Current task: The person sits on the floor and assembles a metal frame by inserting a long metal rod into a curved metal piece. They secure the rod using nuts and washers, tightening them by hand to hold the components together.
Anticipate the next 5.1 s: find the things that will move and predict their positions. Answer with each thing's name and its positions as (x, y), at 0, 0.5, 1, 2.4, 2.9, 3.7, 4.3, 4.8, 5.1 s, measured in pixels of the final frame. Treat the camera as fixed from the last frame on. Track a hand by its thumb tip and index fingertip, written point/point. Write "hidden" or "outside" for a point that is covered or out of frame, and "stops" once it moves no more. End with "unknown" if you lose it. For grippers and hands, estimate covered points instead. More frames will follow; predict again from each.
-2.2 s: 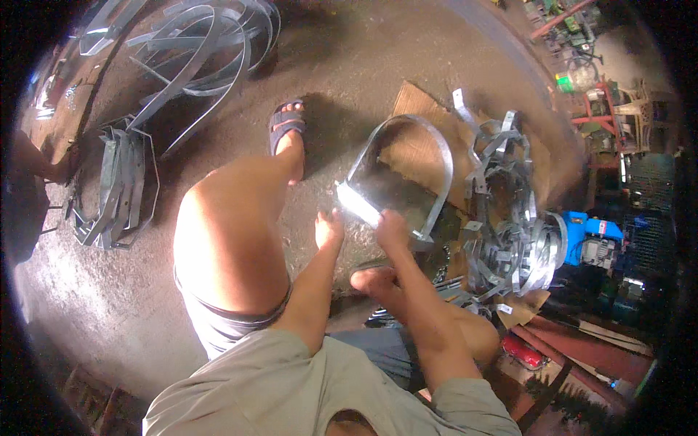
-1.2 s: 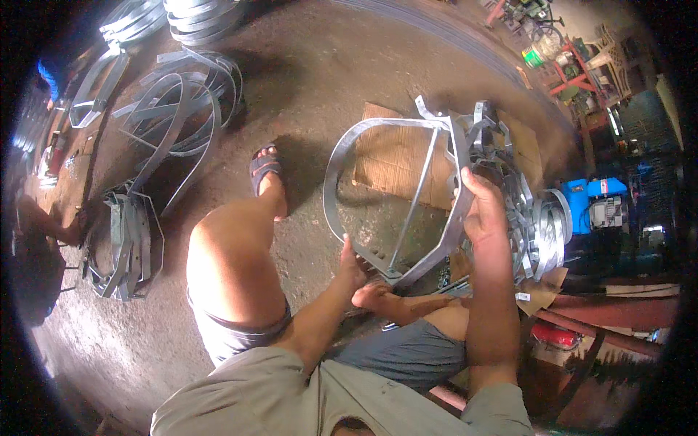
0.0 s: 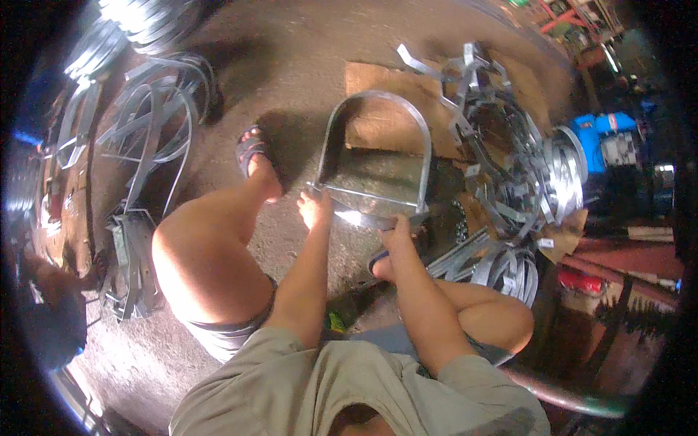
D-shaped metal frame with cross rod: (373, 163) (363, 172) (366, 174) stops
left hand: (322, 191)/(299, 193) (317, 210)/(294, 209) (330, 213)/(310, 205) (299, 193)/(298, 195) stops
right hand: (389, 215)/(387, 213) (370, 227)/(376, 230) (382, 226)/(390, 224) (315, 203)/(316, 190) stops

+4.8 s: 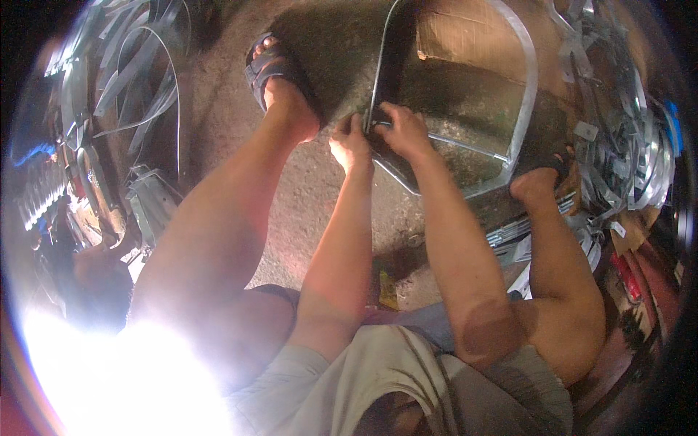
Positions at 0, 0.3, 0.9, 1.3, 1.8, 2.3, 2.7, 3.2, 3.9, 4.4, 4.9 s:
left hand: (359, 115)/(356, 114) (357, 116)/(354, 115) (360, 116)/(356, 115) (359, 116)/(355, 114) (358, 116)/(355, 115) (357, 116)/(355, 116) (340, 128)/(332, 125) (415, 190)/(407, 170) (482, 166)/(485, 152) (484, 161)/(485, 150) (456, 139)/(462, 118)
right hand: (377, 126)/(382, 106) (375, 125)/(380, 111) (379, 125)/(384, 109) (378, 126)/(381, 110) (377, 124)/(383, 106) (374, 125)/(381, 113) (433, 125)/(448, 116) (489, 165)/(501, 169) (491, 176)/(490, 178) (493, 178)/(496, 180) (495, 175)/(496, 178)

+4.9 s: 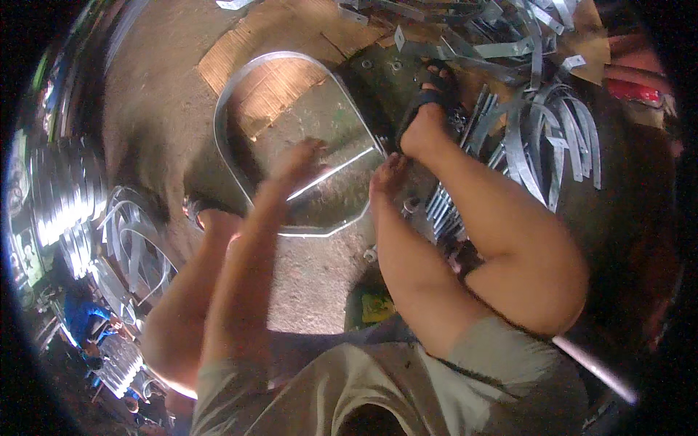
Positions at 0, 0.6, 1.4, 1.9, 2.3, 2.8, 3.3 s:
double open-ended wrench: (405, 214) (394, 223) (404, 213) (405, 211) (406, 187) (403, 164) (359, 184)
left hand: (321, 166)/(315, 146) (148, 218)/(146, 212) (140, 207)/(138, 198) (138, 215)/(134, 209) (148, 200)/(150, 182) (150, 200)/(141, 180) (148, 222)/(138, 202)
right hand: (389, 154)/(401, 152) (386, 244)/(392, 239) (391, 220)/(397, 222) (389, 225)/(400, 222) (393, 196)/(398, 194) (381, 174)/(393, 165) (331, 189)/(347, 182)

